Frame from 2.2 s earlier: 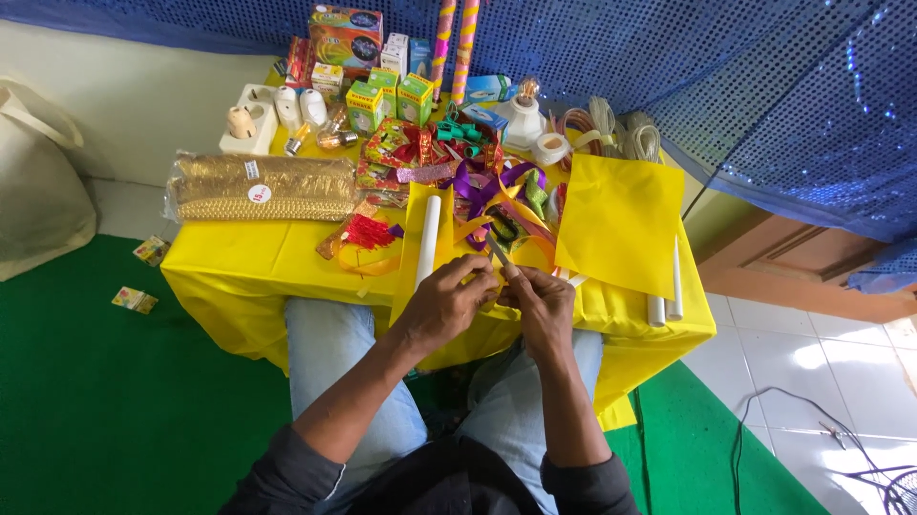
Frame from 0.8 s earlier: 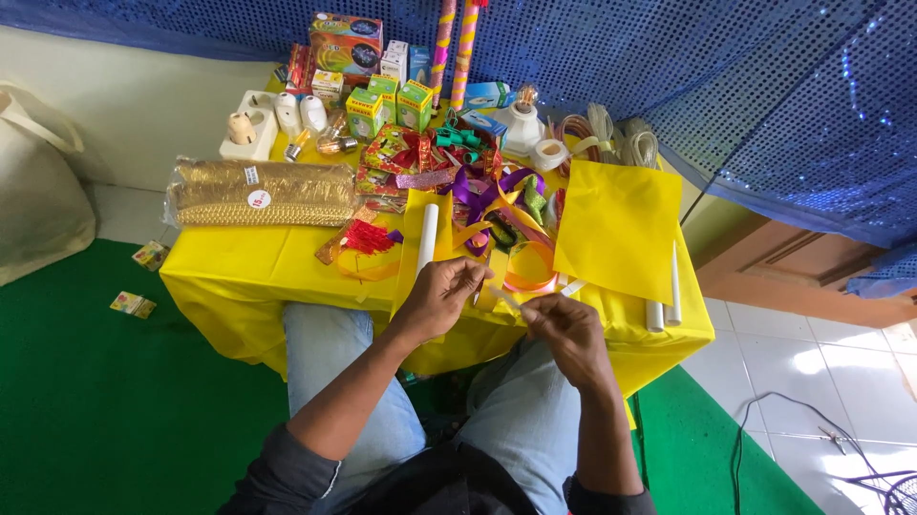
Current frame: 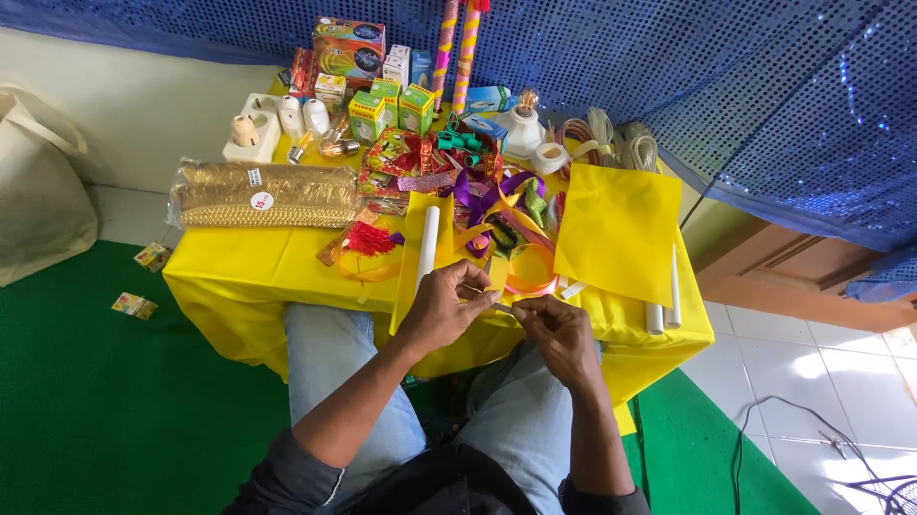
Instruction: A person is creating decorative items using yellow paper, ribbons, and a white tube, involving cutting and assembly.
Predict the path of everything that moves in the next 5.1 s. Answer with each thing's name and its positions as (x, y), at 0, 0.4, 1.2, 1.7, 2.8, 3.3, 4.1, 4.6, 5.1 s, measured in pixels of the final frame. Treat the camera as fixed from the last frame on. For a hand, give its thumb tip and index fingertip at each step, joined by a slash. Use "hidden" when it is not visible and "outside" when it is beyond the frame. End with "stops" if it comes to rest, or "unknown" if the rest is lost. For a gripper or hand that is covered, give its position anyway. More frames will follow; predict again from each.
left hand: (495, 297)/(490, 287) (492, 300)/(496, 290) (489, 295)/(493, 299) (495, 297)/(498, 300) (502, 291)/(496, 259) (506, 296)/(498, 259) (506, 289)/(507, 274) (501, 287)/(506, 273) (498, 288)/(498, 266)

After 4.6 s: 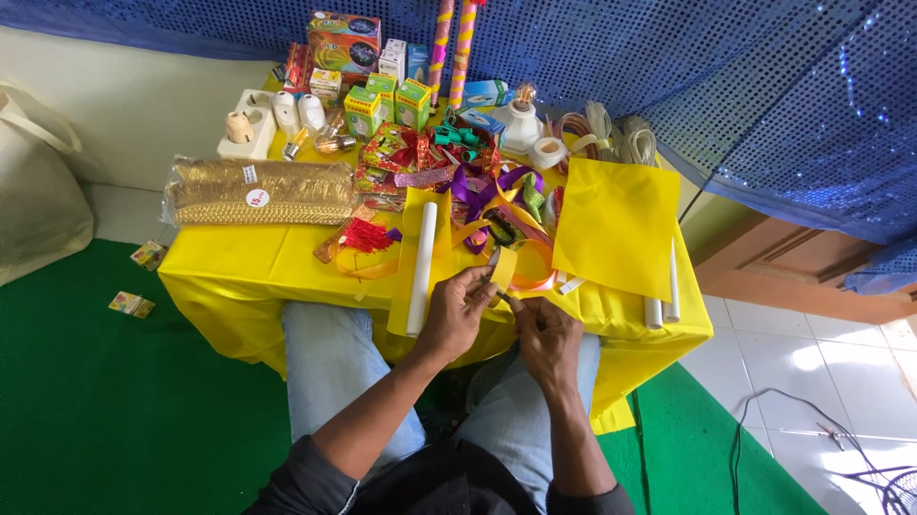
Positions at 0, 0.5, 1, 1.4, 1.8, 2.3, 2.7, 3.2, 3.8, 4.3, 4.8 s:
thin metal cutter blade: (506, 298) (504, 297) (504, 299) (504, 288) (521, 263) (500, 261) stops
small yellow tape piece: hidden hidden hidden hidden hidden (489, 278) (362, 271) (355, 288) (357, 290) (360, 297) (360, 297)
left hand: (499, 283)/(503, 270) (496, 285)/(496, 262) (490, 285)/(490, 261) (483, 281)/(482, 258) (495, 286)/(496, 273) (484, 281)/(490, 279) (359, 274)/(361, 264) (343, 294)/(351, 285) (344, 295)/(356, 285) (336, 292)/(345, 267) (493, 300)/(496, 265)
right hand: (515, 297)/(512, 318) (517, 302)/(511, 318) (518, 306)/(511, 322) (522, 302)/(512, 315) (532, 278)/(517, 286) (519, 278)/(509, 281) stops

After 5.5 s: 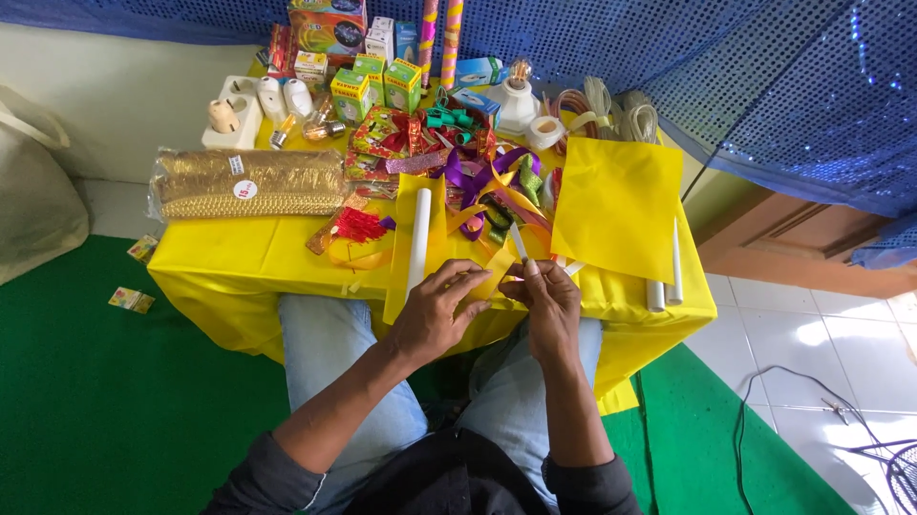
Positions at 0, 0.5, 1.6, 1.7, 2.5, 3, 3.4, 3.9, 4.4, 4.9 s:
thin metal cutter blade: (519, 243) (515, 247) (509, 253) (509, 252) (509, 255) (506, 252) (504, 258) (503, 259) (506, 260) (490, 268)
left hand: (486, 303)/(493, 274) (487, 316)/(492, 265) (483, 286)/(491, 256) (482, 284)/(489, 255) (483, 284)/(486, 268) (483, 279)/(485, 260) (486, 275)/(483, 268) (479, 261)/(480, 264) (484, 264)/(484, 269) (478, 255)/(476, 261)
right hand: (531, 263)/(517, 264) (529, 268)/(515, 272) (521, 272)/(507, 275) (520, 272)/(506, 274) (520, 274)/(507, 276) (519, 272)/(505, 274) (513, 278)/(500, 282) (513, 280)/(501, 278) (514, 281)/(502, 280) (504, 283)/(493, 291)

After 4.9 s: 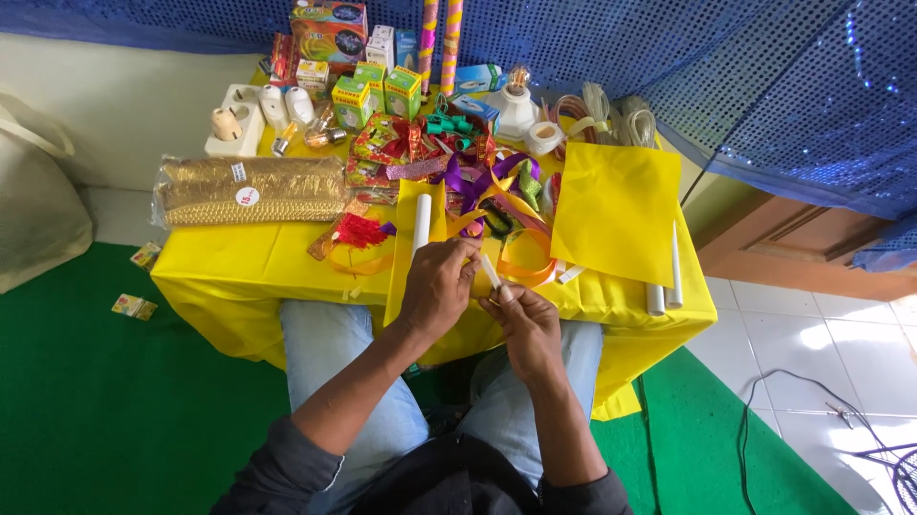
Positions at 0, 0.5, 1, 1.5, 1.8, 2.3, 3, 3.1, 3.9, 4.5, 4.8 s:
thin metal cutter blade: (490, 272) (497, 269) (496, 260) (495, 256) (503, 255) (505, 256) (503, 254) (515, 255) (491, 284) stops
left hand: (478, 259)/(476, 265) (486, 263)/(485, 261) (486, 261)/(481, 261) (483, 269)/(481, 273) (481, 262)/(478, 259) (487, 266)/(489, 265) (486, 264)/(487, 263) (483, 261)/(486, 254) (489, 258)/(484, 249) (495, 278)/(484, 247) (495, 281)/(471, 247)
right hand: (504, 287)/(493, 295) (508, 288)/(495, 291) (509, 279)/(494, 276) (505, 277)/(495, 268) (514, 275)/(500, 270) (516, 275)/(500, 273) (515, 273)/(500, 273) (524, 272)/(508, 274) (504, 289)/(502, 294) stops

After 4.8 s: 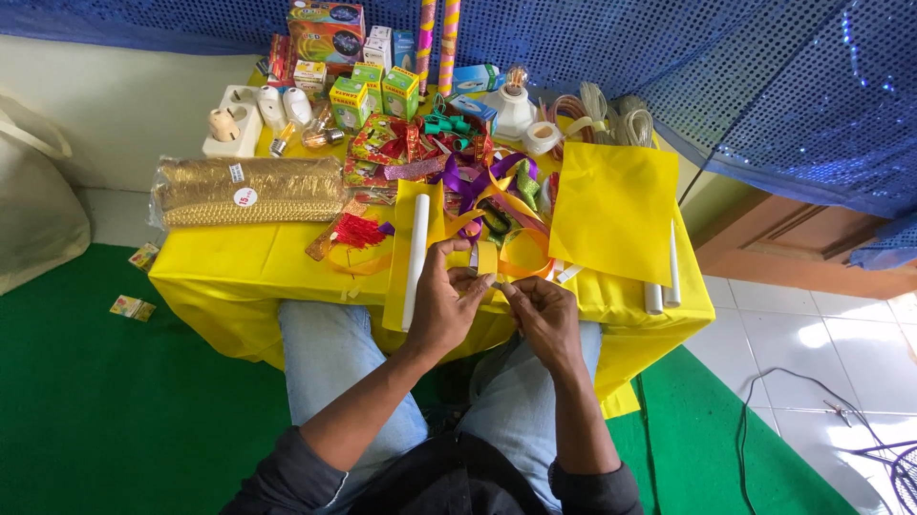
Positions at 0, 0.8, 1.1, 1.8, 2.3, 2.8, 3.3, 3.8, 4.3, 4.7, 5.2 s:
thin metal cutter blade: (496, 285) (498, 286) (498, 286) (492, 285) (489, 282) (484, 276) (502, 270) (504, 257) (497, 250) (493, 240) (498, 241)
small yellow tape piece: hidden hidden hidden hidden hidden hidden hidden (483, 284) (469, 267) (375, 243) hidden
left hand: (493, 280)/(469, 247) (496, 272)/(499, 261) (496, 276)/(500, 270) (490, 271)/(499, 277) (489, 271)/(496, 287) (490, 268)/(494, 289) (480, 268)/(493, 267) (495, 278)/(497, 275) (465, 269)/(471, 264) (371, 244)/(377, 244) (437, 307)/(440, 294)
right hand: (505, 284)/(505, 293) (507, 286)/(505, 295) (506, 285)/(503, 295) (503, 287)/(497, 296) (501, 284)/(493, 299) (502, 282)/(493, 297) (520, 284)/(507, 296) (520, 270)/(503, 275) (512, 263)/(502, 266) (510, 256)/(502, 256) (514, 258)/(507, 256)

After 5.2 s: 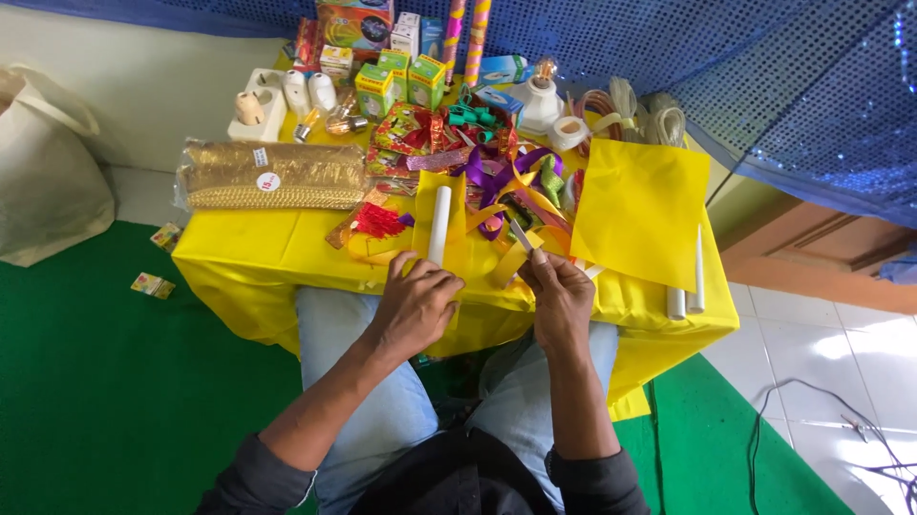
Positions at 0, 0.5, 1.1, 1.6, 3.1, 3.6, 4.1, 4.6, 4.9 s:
yellow tape roll: (513, 260) (515, 255) (500, 232) (514, 243) stops
thin metal cutter blade: (521, 237) (511, 234) (470, 233) (562, 235) hidden hidden hidden hidden hidden
small yellow tape piece: hidden hidden hidden (450, 276) (354, 282) (369, 281) (467, 310) (474, 311) (474, 313)
left hand: (456, 301)/(460, 287) (454, 296)/(456, 287) (456, 296)/(463, 282) (455, 288)/(457, 268) (352, 282)/(357, 274) (368, 282)/(368, 279) (465, 309)/(461, 308) (475, 318)/(466, 316) (475, 319)/(468, 315)
right hand: (538, 255)/(530, 253) (533, 248)/(524, 248) (491, 234)/(488, 236) (587, 246)/(581, 245) (555, 266)/(554, 262) (544, 270)/(545, 261) (469, 307)/(460, 298) (478, 307)/(465, 313) (481, 308)/(469, 315)

